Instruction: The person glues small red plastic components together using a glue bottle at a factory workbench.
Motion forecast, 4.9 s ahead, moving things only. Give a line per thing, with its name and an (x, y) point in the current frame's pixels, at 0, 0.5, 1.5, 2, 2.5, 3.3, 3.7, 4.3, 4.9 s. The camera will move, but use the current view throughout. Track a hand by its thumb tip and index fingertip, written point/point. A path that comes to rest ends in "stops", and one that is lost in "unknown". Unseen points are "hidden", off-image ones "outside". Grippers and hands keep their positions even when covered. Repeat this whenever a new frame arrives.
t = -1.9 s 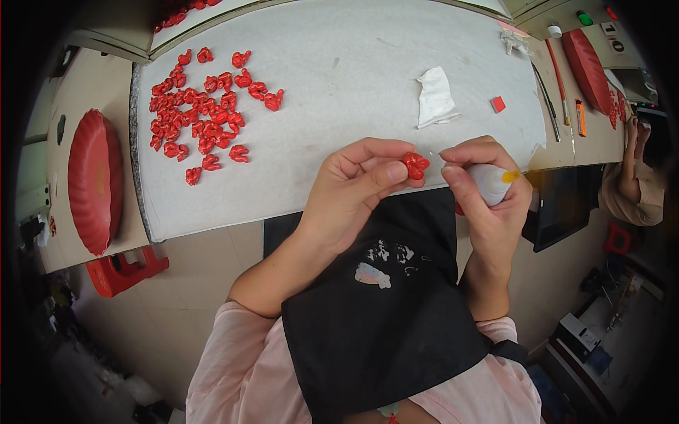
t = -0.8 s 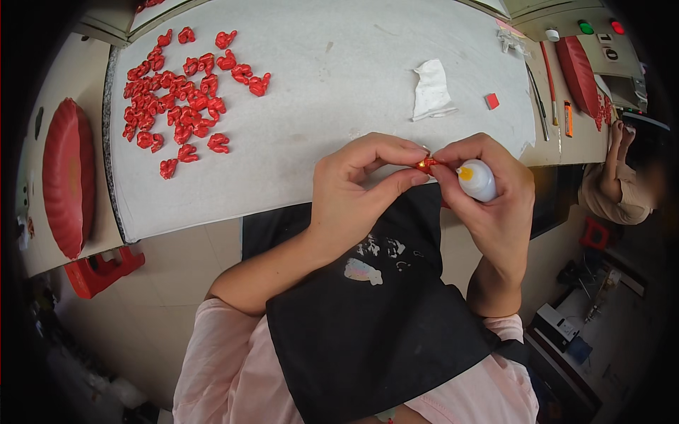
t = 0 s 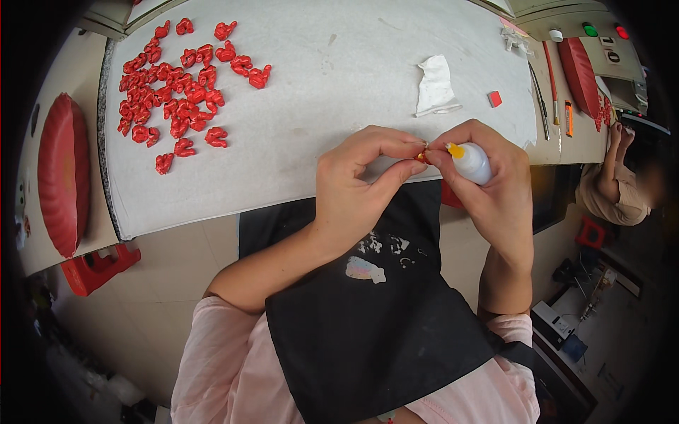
glue bottle with yellow nozzle: (470, 162) (465, 158) (495, 172) (489, 172) (489, 164) (486, 160) (482, 160) (479, 172) (441, 173)
red plastic figurine with gold mark: (423, 157) (419, 154) (258, 32) (244, 26) (244, 26) (248, 24) (251, 28) (242, 59) (260, 130)
left hand: (417, 165)/(416, 154) (410, 162)/(411, 150) (243, 38)/(253, 11) (225, 42)/(236, 12) outside (252, 40)/(243, 24) (248, 48)/(241, 32) (233, 70)/(224, 57) (252, 138)/(248, 123)
right hand: (440, 165)/(445, 149) (436, 152)/(440, 146) (462, 161)/(471, 142) (455, 163)/(465, 142) (455, 157)/(468, 131) (451, 155)/(459, 132) (448, 157)/(455, 131) (446, 169)/(451, 145) (404, 172)/(407, 148)

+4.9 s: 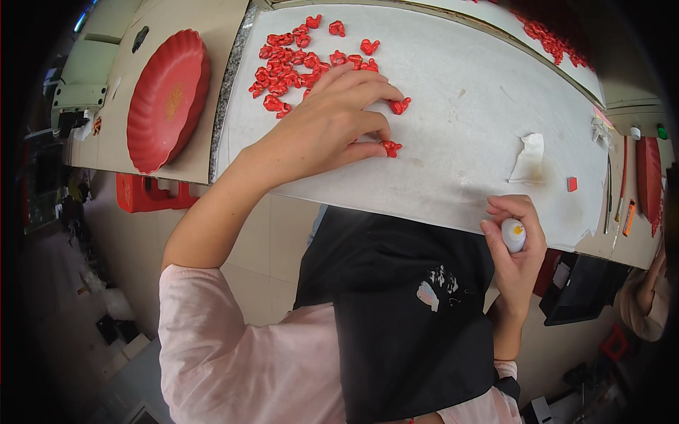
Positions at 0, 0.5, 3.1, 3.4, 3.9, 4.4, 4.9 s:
glue bottle with yellow nozzle: (513, 234) (475, 184) (501, 190) (509, 197) (520, 207) (525, 214) (539, 226)
red plastic figurine with gold mark: (390, 148) (433, 155) (461, 175) (464, 178) (462, 182) (373, 124) (379, 133)
left hand: (375, 151)/(377, 137) (407, 168)/(420, 151) (447, 178)/(461, 161) (450, 184)/(460, 161) (448, 185)/(457, 162) (352, 140)/(362, 127) outside
right hand: (485, 224)/(494, 205) (439, 170)/(444, 155) (466, 177)/(468, 179) (474, 184)/(477, 181) (485, 194)/(488, 186) (493, 204)/(498, 196) (512, 214)/(517, 207)

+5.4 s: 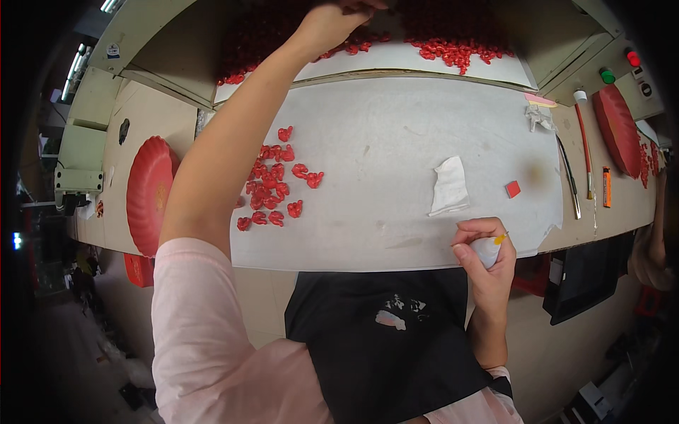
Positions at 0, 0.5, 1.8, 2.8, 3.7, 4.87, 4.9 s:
glue bottle with yellow nozzle: (486, 250) (480, 261) (457, 325) (455, 320) (467, 58) (478, 183) (478, 194)
red plastic figurine with gold mark: hidden (376, 196) (413, 264) (412, 261) (368, 218) (378, 223) (384, 224)
left hand: (378, 14)/(383, 16) (364, 208)/(375, 183) (400, 263)/(420, 243) (403, 268)/(411, 244) (349, 223)/(362, 202) (375, 230)/(391, 210) (376, 227)/(391, 208)
right hand: (456, 248)/(464, 227) (466, 268)/(478, 233) (422, 341)/(471, 320) (421, 335)/(470, 317) (445, 63)/(451, 56) (457, 182)/(456, 175) (452, 188)/(451, 181)

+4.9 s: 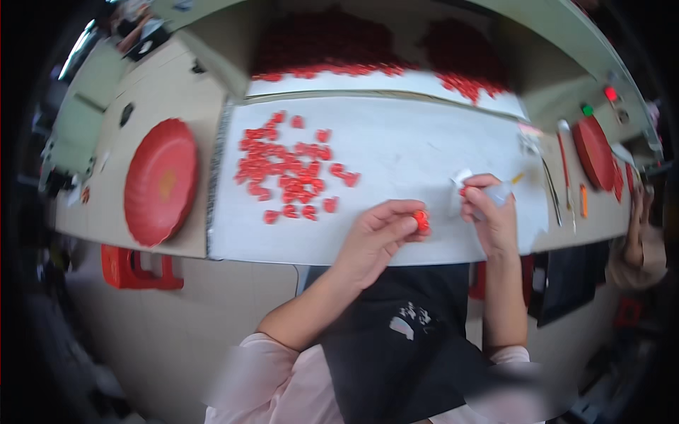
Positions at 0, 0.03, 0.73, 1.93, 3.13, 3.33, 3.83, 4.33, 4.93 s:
glue bottle with yellow nozzle: (495, 194) (496, 202) (494, 267) (491, 262) (483, 261) (480, 259) (476, 253) (502, 258) (500, 270)
red plastic figurine with gold mark: (420, 222) (427, 223) (453, 242) (456, 252) (451, 247) (450, 246) (448, 240) (444, 233) (452, 243)
tiny red plastic part: (464, 192) (464, 198) (462, 240) (459, 252) (454, 247) (452, 245) (450, 239) (443, 238) (459, 247)
left hand: (419, 227)/(431, 212) (420, 224)/(431, 209) (444, 247)/(450, 230) (444, 260)/(451, 245) unknown
right hand: (480, 192)/(478, 187) (476, 197)/(474, 192) (465, 249)/(472, 238) (463, 257)/(469, 251) (459, 254)/(466, 248) (458, 253)/(464, 247) (459, 247)/(462, 240) (471, 248)/(479, 231) (464, 259)/(474, 244)

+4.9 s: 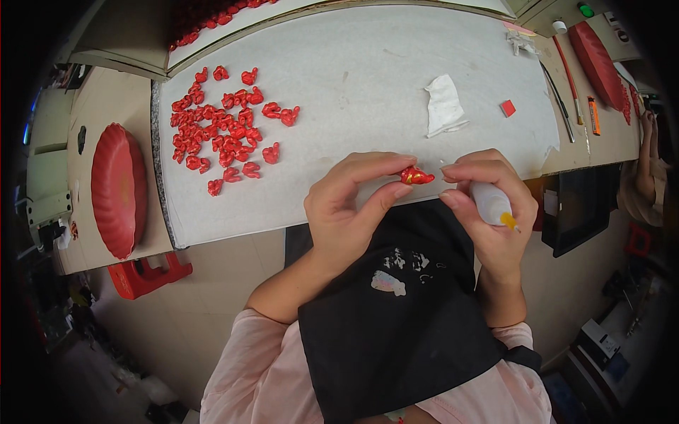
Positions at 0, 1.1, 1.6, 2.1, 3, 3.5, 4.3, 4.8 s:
glue bottle with yellow nozzle: (492, 205) (490, 193) (489, 192) (493, 188) (498, 182) (505, 192) (486, 266) (480, 264)
red plastic figurine with gold mark: (415, 176) (387, 169) (293, 147) (301, 159) stops
red plastic figurine with gold mark: hidden hidden hidden hidden hidden (373, 152) (404, 200) (407, 202)
tiny red plastic part: (428, 178) (398, 164) (299, 144) (311, 161) stops
left hand: (402, 188)/(401, 158) (390, 184)/(388, 155) (297, 157)/(287, 133) (274, 165)/(283, 147) outside (350, 151)/(368, 123) (388, 198)/(408, 179) (392, 199)/(413, 181)
right hand: (439, 193)/(449, 171) (446, 182)/(455, 167) (453, 182)/(460, 172) unknown

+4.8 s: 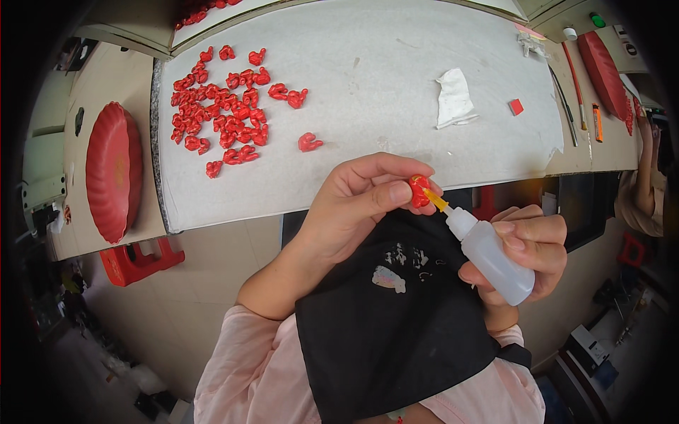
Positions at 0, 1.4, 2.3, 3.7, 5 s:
glue bottle with yellow nozzle: (492, 258) (488, 247) outside (468, 178) (460, 182)
red plastic figurine with gold mark: (419, 191) (419, 184) (364, 156) (395, 166) (404, 178)
left hand: (405, 186)/(425, 170) (407, 188)/(418, 166) (346, 163)/(360, 142) (387, 176)/(388, 153) (394, 187)/(396, 168)
right hand: (447, 282)/(503, 241) (441, 259)/(501, 233) outside (418, 171)/(424, 160) (416, 180)/(421, 174)

